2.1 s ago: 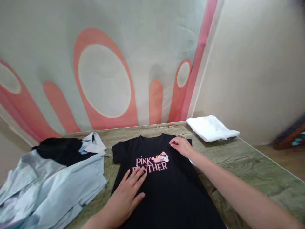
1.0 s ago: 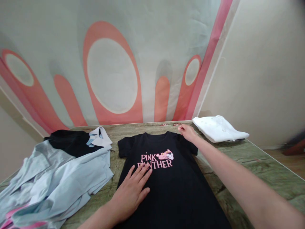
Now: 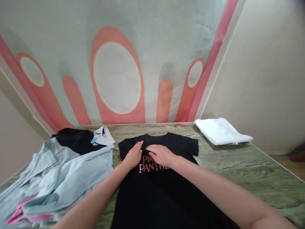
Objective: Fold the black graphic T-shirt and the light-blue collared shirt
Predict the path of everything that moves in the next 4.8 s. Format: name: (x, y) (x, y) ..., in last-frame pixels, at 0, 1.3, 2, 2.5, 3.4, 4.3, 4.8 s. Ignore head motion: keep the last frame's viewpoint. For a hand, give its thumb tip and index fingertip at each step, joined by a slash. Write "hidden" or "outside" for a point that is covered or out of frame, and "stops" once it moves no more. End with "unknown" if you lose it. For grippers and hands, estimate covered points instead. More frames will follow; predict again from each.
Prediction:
black Pink Panther T-shirt: (161, 182) (161, 182) (161, 182) (161, 182) (161, 182) (175, 180) (174, 180)
left hand: (139, 150)/(143, 142) (162, 178)/(166, 163) (148, 207)/(150, 211) (146, 224)/(146, 225) (139, 120)/(138, 122) (150, 148)/(149, 138) (156, 145)/(157, 137)
right hand: (148, 156)/(143, 152) (177, 171)/(169, 161) (178, 172)/(170, 162) (178, 172)/(170, 162) (177, 172)/(170, 162) (200, 155)/(194, 148) (188, 166)/(183, 155)

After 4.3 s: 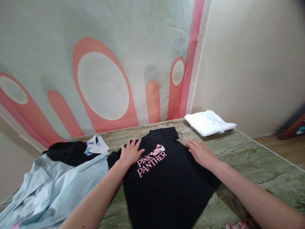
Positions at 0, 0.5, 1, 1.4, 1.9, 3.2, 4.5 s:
black Pink Panther T-shirt: (162, 175) (161, 175) (163, 173) (180, 180) (179, 178) (154, 149) (156, 160)
left hand: (144, 149)/(142, 140) (149, 145)/(150, 138) (129, 145)/(125, 147) (130, 162)/(128, 159) (152, 135)/(151, 134) (127, 176)/(127, 169) (123, 176)/(125, 175)
right hand: (191, 149)/(184, 143) (180, 161)/(175, 151) (195, 156)/(198, 157) (200, 145)/(199, 143) (207, 148)/(209, 148) (197, 158)/(192, 158) (199, 163)/(198, 163)

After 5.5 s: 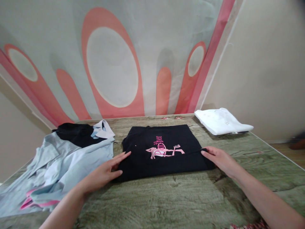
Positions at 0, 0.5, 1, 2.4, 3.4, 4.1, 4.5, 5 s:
left hand: (123, 171)/(130, 153) (122, 171)/(128, 150) (125, 168)/(128, 151) (121, 166)/(127, 152) (148, 153)/(150, 150) (146, 149)/(149, 148) (153, 158)/(156, 146) (153, 161)/(155, 148)
right hand: (202, 152)/(199, 153) (203, 151)/(202, 150) (203, 154)/(202, 149) (146, 154)/(143, 152) (197, 154)/(197, 153) (197, 146)/(192, 142) (177, 168)/(170, 153) (177, 165)/(171, 151)

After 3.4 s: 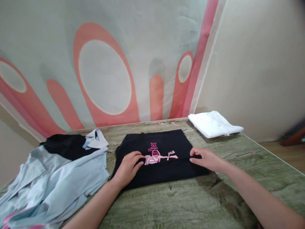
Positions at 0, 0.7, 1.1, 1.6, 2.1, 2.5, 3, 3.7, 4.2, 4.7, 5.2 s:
left hand: (143, 162)/(145, 159) (140, 159)/(143, 157) (148, 167)/(151, 154) (148, 171)/(150, 156) (127, 135)/(124, 138) (130, 132)/(127, 131) (127, 135)/(125, 134) (125, 136)/(130, 136) (144, 141)/(148, 140) stops
right hand: (192, 160)/(192, 159) (192, 152)/(186, 148) (173, 177)/(165, 161) (173, 173)/(166, 159) (182, 158)/(177, 150) (182, 157)/(177, 150) (183, 157)/(178, 149) (170, 136)/(169, 130) (184, 132)/(184, 132) (183, 132)/(183, 132) (182, 133)/(182, 134)

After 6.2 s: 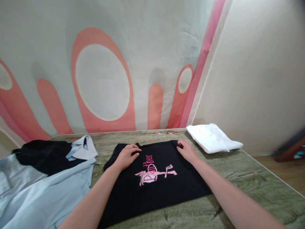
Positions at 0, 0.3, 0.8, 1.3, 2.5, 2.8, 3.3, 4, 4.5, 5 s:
left hand: (139, 154)/(142, 152) (139, 153)/(142, 152) (138, 154)/(142, 152) (139, 153)/(142, 151) (131, 150)/(134, 148) (131, 150)/(134, 147) (148, 163)/(152, 152) (145, 158)/(147, 152) unknown
right hand: (179, 147)/(178, 147) (177, 148)/(177, 147) (175, 145)/(175, 144) (176, 143)/(174, 142) (180, 145)/(179, 138) (181, 145)/(176, 141) (162, 167)/(156, 156) (170, 154)/(165, 149) stops

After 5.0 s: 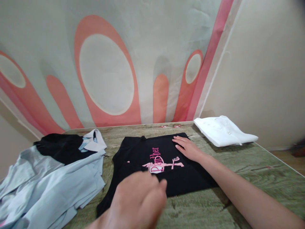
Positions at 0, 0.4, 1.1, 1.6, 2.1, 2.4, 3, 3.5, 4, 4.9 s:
left hand: (157, 196)/(165, 188) (140, 162)/(139, 150) (135, 159)/(138, 152) (124, 154)/(128, 153) (137, 163)/(139, 151) (140, 165)/(144, 156) (140, 165)/(145, 155) (140, 166)/(145, 156) (132, 162)/(134, 159) (126, 159)/(121, 158)
right hand: (178, 146)/(173, 141) (178, 146)/(173, 140) (183, 144)/(176, 139) (184, 142)/(178, 139) (173, 154)/(167, 148) (175, 153)/(169, 150) (176, 157)/(173, 152) (181, 157)/(177, 153) (200, 167)/(195, 162) (200, 169)/(197, 166)

